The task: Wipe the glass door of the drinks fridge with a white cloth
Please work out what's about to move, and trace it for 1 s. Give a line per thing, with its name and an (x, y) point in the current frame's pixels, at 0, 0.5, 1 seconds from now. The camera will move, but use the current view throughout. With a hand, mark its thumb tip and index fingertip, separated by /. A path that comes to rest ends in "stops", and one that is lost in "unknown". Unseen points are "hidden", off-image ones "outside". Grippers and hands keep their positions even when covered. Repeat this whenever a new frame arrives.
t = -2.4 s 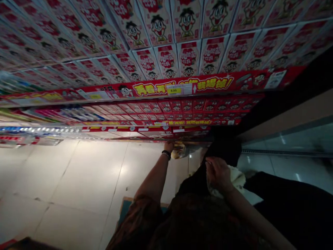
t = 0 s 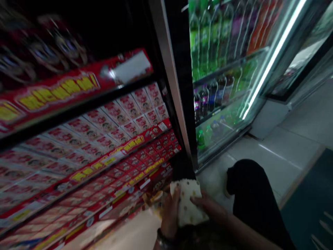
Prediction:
white dotted cloth: (187, 201) (206, 153) (250, 41)
left hand: (179, 187)/(181, 185) (155, 113)/(154, 111) outside

